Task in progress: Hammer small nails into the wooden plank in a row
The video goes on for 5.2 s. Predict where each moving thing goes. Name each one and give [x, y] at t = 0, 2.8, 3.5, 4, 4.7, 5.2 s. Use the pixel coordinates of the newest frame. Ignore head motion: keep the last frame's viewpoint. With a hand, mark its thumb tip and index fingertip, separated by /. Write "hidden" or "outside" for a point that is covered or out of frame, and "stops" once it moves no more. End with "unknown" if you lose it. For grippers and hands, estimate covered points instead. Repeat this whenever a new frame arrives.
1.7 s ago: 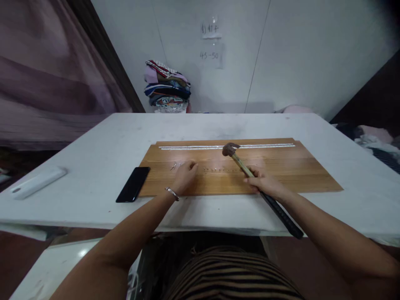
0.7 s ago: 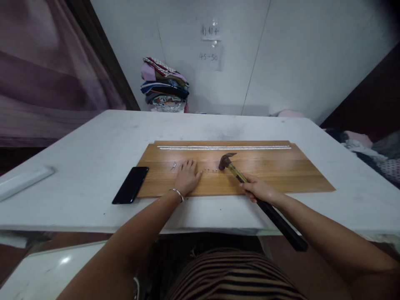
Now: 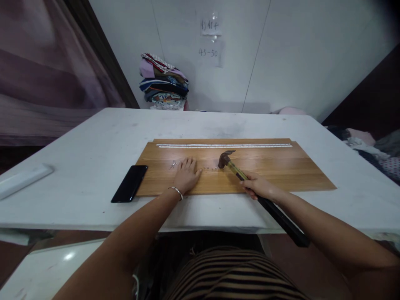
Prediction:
left hand: [200, 169]/[197, 163] [181, 165]/[180, 164] [182, 162]/[184, 163] [184, 166]/[188, 167] [189, 167]/[187, 170] [186, 165]/[188, 167]

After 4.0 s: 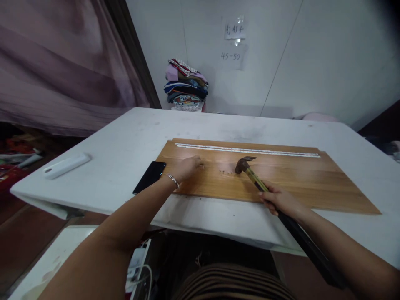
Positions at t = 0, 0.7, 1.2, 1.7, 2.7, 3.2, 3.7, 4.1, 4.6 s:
claw hammer with yellow and black handle: [279, 212] [278, 212] [279, 212] [291, 219] [296, 222] [296, 221] [294, 218] [287, 216] [285, 216]
small metal nail: hidden hidden [206, 161] [235, 165] [242, 171] stops
left hand: [200, 166]/[203, 168] [204, 168]/[202, 171] [202, 165]/[203, 167] [232, 164]/[232, 167] [237, 170]/[240, 173] [238, 171]/[240, 174] stops
right hand: [257, 196]/[251, 186] [255, 194]/[256, 189] [257, 195]/[258, 188] [267, 197]/[271, 193] [273, 198]/[277, 196] [272, 198]/[277, 195] [270, 196]/[274, 192] [263, 194]/[261, 186] [261, 194]/[261, 188]

